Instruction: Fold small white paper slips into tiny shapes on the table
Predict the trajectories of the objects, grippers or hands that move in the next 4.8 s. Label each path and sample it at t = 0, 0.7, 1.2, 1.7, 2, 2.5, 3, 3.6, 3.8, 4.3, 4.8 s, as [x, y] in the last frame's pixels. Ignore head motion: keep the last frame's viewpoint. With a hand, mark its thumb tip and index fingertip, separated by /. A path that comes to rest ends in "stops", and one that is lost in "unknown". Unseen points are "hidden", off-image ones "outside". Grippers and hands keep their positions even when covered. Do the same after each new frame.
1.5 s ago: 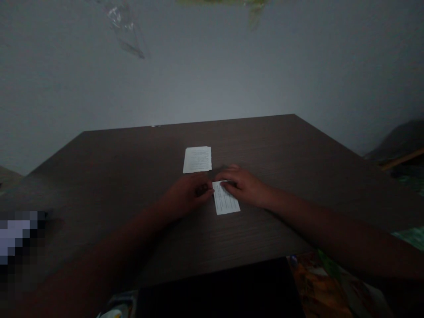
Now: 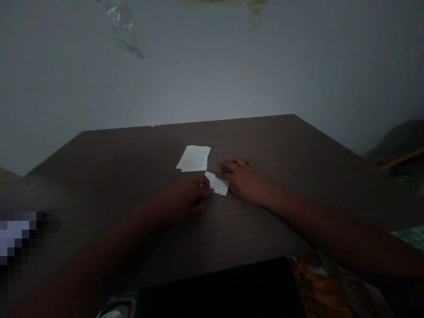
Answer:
left hand: [201, 203]/[215, 199] [210, 191]/[211, 193] [210, 188]/[211, 189] [212, 196]/[212, 186] [212, 194]/[212, 187] [210, 198]/[214, 190] [211, 200]/[215, 191] [215, 198]/[213, 188] stops
right hand: [227, 183]/[215, 177] [224, 193]/[221, 195] [226, 196]/[220, 196] [227, 197]/[218, 191] [224, 194]/[218, 192] [219, 190]/[218, 194] [216, 188]/[219, 189] stops

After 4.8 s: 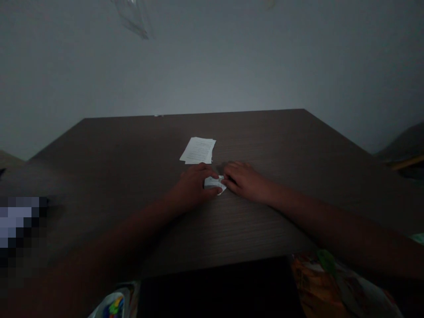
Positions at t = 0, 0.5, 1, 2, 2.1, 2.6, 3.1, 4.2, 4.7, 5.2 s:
small white paper slip: [216, 184] [216, 184] [216, 184] [212, 180] stops
left hand: [217, 190]/[217, 180] [217, 194]/[217, 179] [217, 186]/[217, 180] [214, 188]/[213, 177] [211, 185]/[211, 175] [208, 187]/[210, 174] [209, 188]/[211, 175] [211, 186]/[211, 174] [210, 186]/[211, 176] [210, 187]/[211, 180]
right hand: [221, 180]/[224, 182] [222, 181]/[225, 182] [222, 181]/[224, 182] [220, 184]/[216, 184] [219, 189]/[212, 188] [222, 195]/[211, 189] [220, 201]/[211, 187] stops

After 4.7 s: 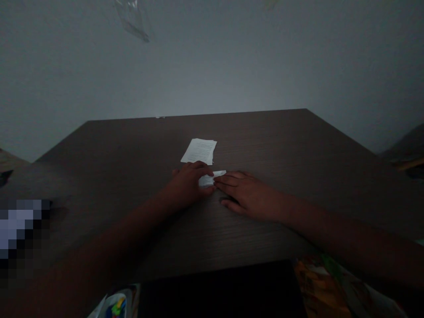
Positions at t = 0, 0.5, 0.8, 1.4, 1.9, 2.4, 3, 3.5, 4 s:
small white paper slip: [210, 179] [210, 180] [212, 180] [214, 179] [215, 184] [215, 184] [215, 184] [219, 181] [220, 181]
left hand: [211, 188]/[212, 178] [211, 188]/[212, 182] [211, 188]/[212, 181] [213, 189]/[213, 182] [211, 193]/[217, 184] stops
right hand: [221, 202]/[211, 188] [221, 200]/[210, 190] [226, 193]/[217, 187] [230, 177]/[226, 175] [225, 190]/[220, 188] [225, 192]/[222, 193] [226, 192]/[220, 189] [229, 180]/[230, 180] [224, 183]/[227, 175]

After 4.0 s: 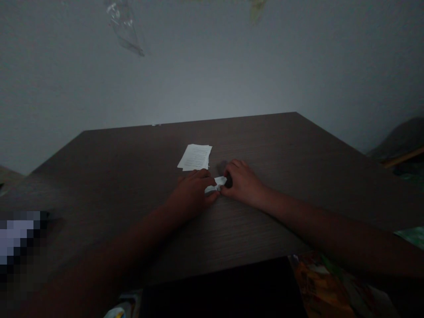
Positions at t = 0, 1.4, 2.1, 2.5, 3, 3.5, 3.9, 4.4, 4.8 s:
left hand: [216, 193]/[216, 188] [206, 184]/[208, 187] [201, 182]/[201, 186] [211, 184]/[211, 188] [204, 182]/[203, 188] [200, 181]/[201, 180] [210, 183]/[210, 189] [215, 182]/[215, 189] [208, 179]/[210, 185]
right hand: [221, 186]/[224, 178] [218, 183]/[218, 184] [221, 180]/[220, 184] [218, 183]/[217, 189] [221, 182]/[218, 186] [222, 179]/[220, 182] [220, 183]/[216, 185] [223, 180]/[220, 184] [228, 173]/[227, 177]

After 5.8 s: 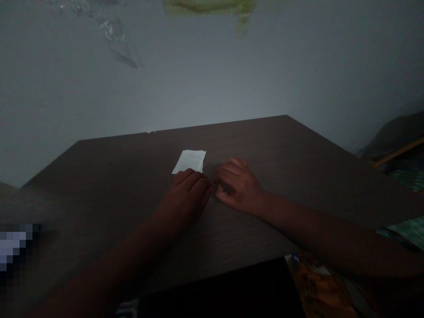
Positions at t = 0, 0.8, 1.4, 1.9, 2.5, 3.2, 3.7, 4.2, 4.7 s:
small white paper slip: [210, 185] [212, 184] [213, 183] [213, 180] [212, 177] [215, 178] [214, 181] stops
left hand: [211, 186]/[211, 191] [206, 185]/[208, 189] [207, 187]/[208, 194] [210, 186]/[209, 192] [201, 181]/[203, 186] [207, 185]/[205, 192] [210, 186]/[210, 192] [209, 185]/[209, 192] [208, 183]/[209, 188]
right hand: [218, 183]/[217, 187] [221, 181]/[219, 186] [222, 179]/[221, 183] [215, 185]/[213, 187] [226, 173]/[224, 174] [227, 173]/[229, 177] [217, 185]/[215, 188] [220, 181]/[220, 183] [216, 183]/[215, 185]

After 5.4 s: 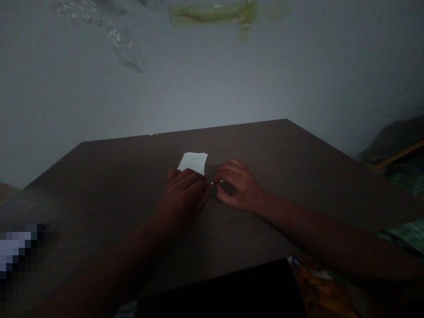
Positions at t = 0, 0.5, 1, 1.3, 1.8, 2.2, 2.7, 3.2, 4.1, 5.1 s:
small white paper slip: [213, 183] [213, 182] [213, 183] [213, 183] [213, 183] [215, 185] [214, 182] [214, 180] [210, 194] [209, 195]
left hand: [208, 185]/[208, 191] [207, 185]/[209, 190] [209, 185]/[208, 192] [211, 185]/[210, 193] [209, 184]/[208, 192] [210, 187]/[209, 195] [209, 185]/[208, 195] [204, 184]/[207, 190] [203, 208]/[212, 204] [196, 206]/[212, 208]
right hand: [218, 185]/[216, 186] [221, 180]/[221, 183] [217, 184]/[215, 187] [217, 184]/[217, 188] [220, 183]/[217, 184] [221, 181]/[219, 185] [216, 186]/[215, 189] [225, 176]/[224, 179] [222, 200]/[216, 203] [217, 204]/[208, 195]

